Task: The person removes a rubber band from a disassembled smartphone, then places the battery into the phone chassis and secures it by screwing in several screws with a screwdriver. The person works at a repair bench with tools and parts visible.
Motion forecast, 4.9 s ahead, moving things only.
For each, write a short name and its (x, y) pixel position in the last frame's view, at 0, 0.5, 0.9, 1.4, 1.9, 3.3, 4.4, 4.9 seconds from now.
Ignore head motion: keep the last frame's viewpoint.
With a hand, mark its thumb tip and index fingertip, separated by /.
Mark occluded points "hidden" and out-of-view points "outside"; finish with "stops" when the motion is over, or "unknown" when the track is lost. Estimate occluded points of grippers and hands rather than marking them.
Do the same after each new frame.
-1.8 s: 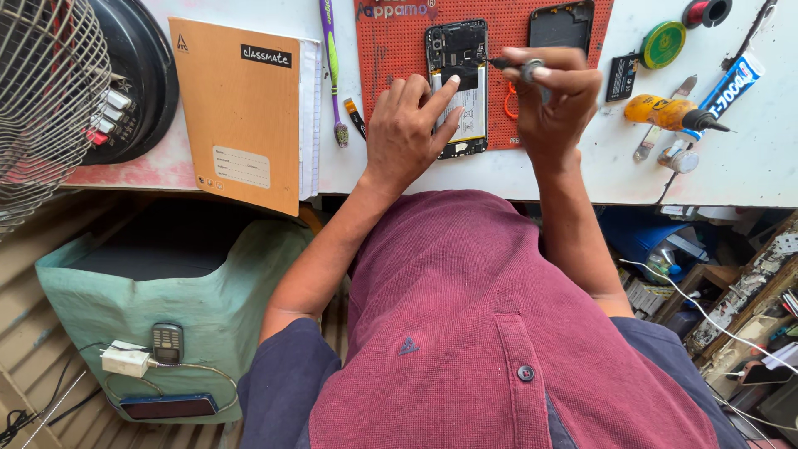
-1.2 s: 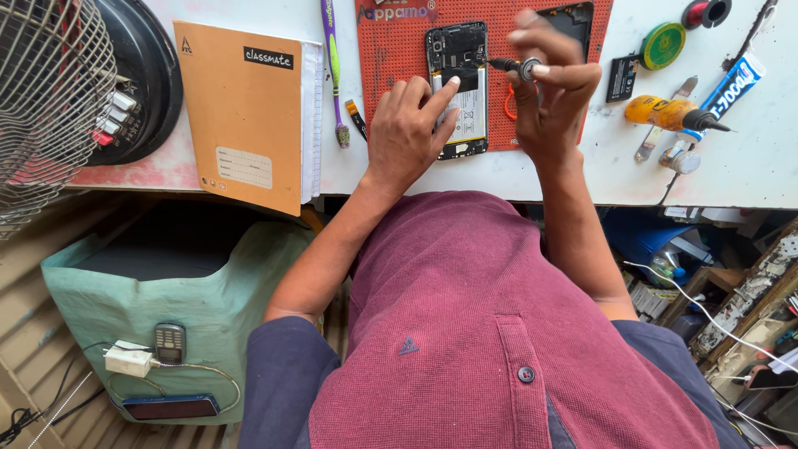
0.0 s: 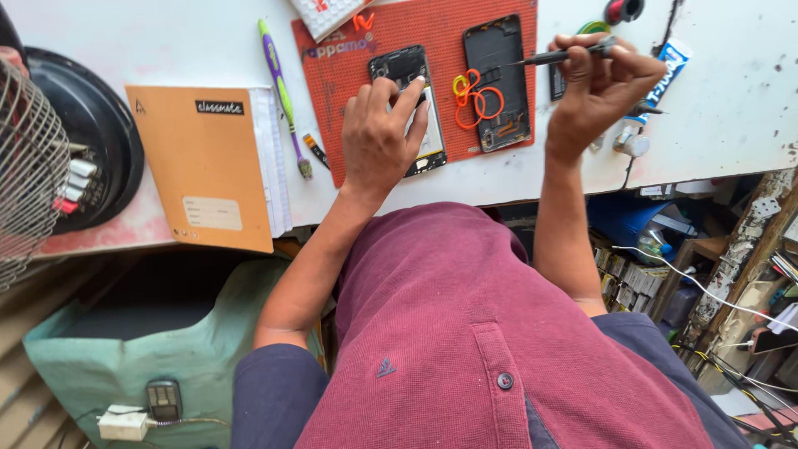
black precision screwdriver: (561, 55) (556, 62) (551, 78) (551, 94) (557, 94) (535, 99) (457, 87) (445, 66)
left hand: (426, 105)/(419, 82) (426, 104)/(420, 93) (477, 94)/(477, 89) (450, 102)/(458, 96) (500, 104)/(498, 86) (474, 115)/(470, 103) (418, 100)/(410, 95) (391, 98)/(381, 79)
right hand: (575, 50)/(610, 55) (567, 61)/(601, 67) (555, 83)/(591, 89) (557, 94)/(591, 102) (570, 95)/(608, 104) (551, 96)/(592, 100) (463, 92)/(502, 77) (444, 79)/(476, 65)

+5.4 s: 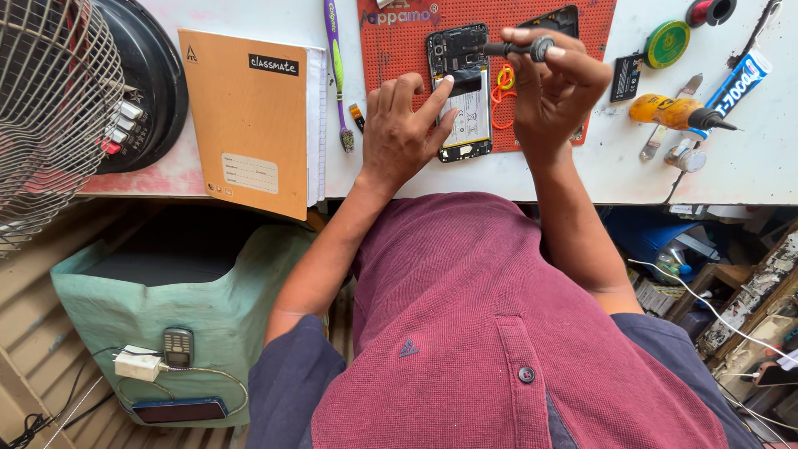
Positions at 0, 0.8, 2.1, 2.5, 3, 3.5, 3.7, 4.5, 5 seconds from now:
black precision screwdriver: (511, 49) (503, 30) (484, 30) (500, 31) (489, 35) (488, 31) (476, 29) (618, 114) (616, 85)
right hand: (514, 57)/(555, 52) (489, 43)/(527, 35) (472, 44)/(506, 36) (482, 36)/(520, 35) (473, 38)/(508, 34) (470, 33)/(502, 31) (472, 35)/(500, 30) (619, 93)/(665, 103) (616, 98)/(655, 110)

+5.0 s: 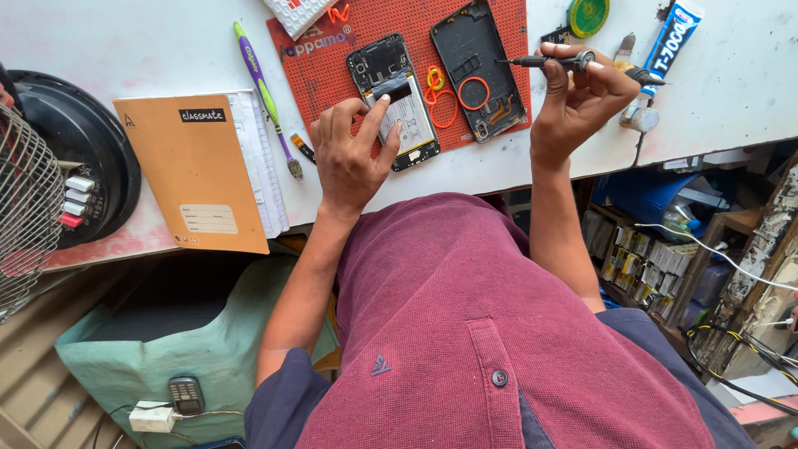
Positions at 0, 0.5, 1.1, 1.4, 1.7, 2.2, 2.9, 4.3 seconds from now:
black precision screwdriver: (551, 61) (549, 79) (596, 109) (550, 131) (530, 113) (536, 125) (554, 130) (434, 137)
black phone back cover: (479, 70) (479, 70) (479, 70) (479, 70) (479, 70) (494, 65) (498, 62) (356, 132)
orange rubber band: (473, 92) (473, 92) (473, 92) (473, 92) (476, 96) (446, 82) stops
left hand: (398, 126)/(383, 101) (417, 120)/(405, 111) (530, 85)/(537, 63) (474, 74)/(477, 51) (476, 80)/(472, 70) (439, 65)/(436, 60) (394, 65)/(389, 55) (353, 125)/(326, 77)
right hand: (555, 73)/(594, 77) (553, 80)/(598, 83) (585, 112)/(629, 120) (530, 111)/(550, 91) (515, 111)/(530, 106) (527, 112)/(538, 109) (526, 98)/(539, 98) (428, 143)/(426, 117)

